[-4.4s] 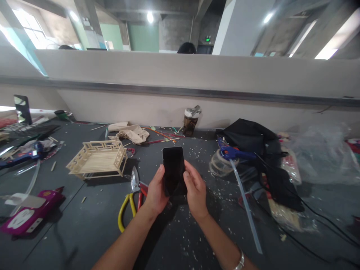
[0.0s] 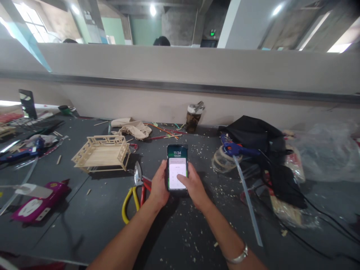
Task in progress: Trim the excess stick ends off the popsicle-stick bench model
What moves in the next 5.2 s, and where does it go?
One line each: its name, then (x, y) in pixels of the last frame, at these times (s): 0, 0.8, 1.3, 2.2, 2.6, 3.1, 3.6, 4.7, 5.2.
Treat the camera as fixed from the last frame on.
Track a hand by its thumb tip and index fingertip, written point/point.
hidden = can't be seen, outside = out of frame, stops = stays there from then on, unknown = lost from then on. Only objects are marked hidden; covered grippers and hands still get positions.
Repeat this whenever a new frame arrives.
right hand: (178, 175)/(178, 164) (178, 175)/(179, 167) (179, 174)/(179, 167) (179, 179)/(177, 165) (179, 175)/(178, 167) (180, 182)/(178, 163) (178, 185)/(176, 159) (182, 181)/(179, 160) (182, 184)/(179, 161)

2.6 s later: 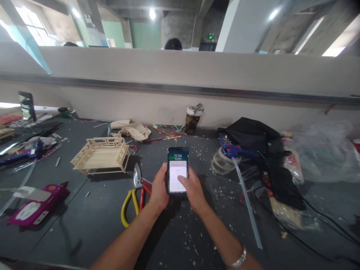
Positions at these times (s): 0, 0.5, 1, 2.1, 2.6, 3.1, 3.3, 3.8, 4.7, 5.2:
right hand: (178, 177)/(177, 169) (180, 184)/(177, 165) (178, 187)/(175, 161) (181, 183)/(179, 162) (181, 186)/(179, 163) (181, 182)/(178, 164) (183, 177)/(179, 165) (190, 172)/(182, 169) (189, 171)/(183, 172) (189, 171)/(187, 177)

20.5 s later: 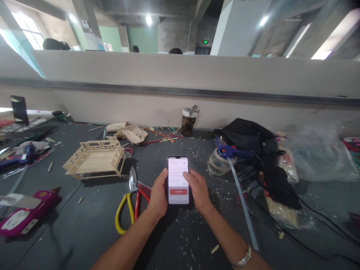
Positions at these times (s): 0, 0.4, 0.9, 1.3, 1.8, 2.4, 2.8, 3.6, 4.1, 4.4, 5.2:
left hand: (168, 169)/(176, 168) (168, 169)/(176, 169) (168, 169)/(176, 169) (168, 169)/(176, 169) (169, 170)/(177, 169) (168, 170)/(176, 169) (172, 171)/(182, 171) (171, 170)/(191, 174) (173, 169)/(190, 171) stops
right hand: (183, 173)/(182, 179) (183, 178)/(179, 175) (184, 176)/(178, 175) (184, 175)/(180, 176) (185, 174)/(184, 181) (189, 171)/(186, 175) (191, 169)/(189, 172) (192, 167)/(191, 170) (191, 168)/(190, 170) stops

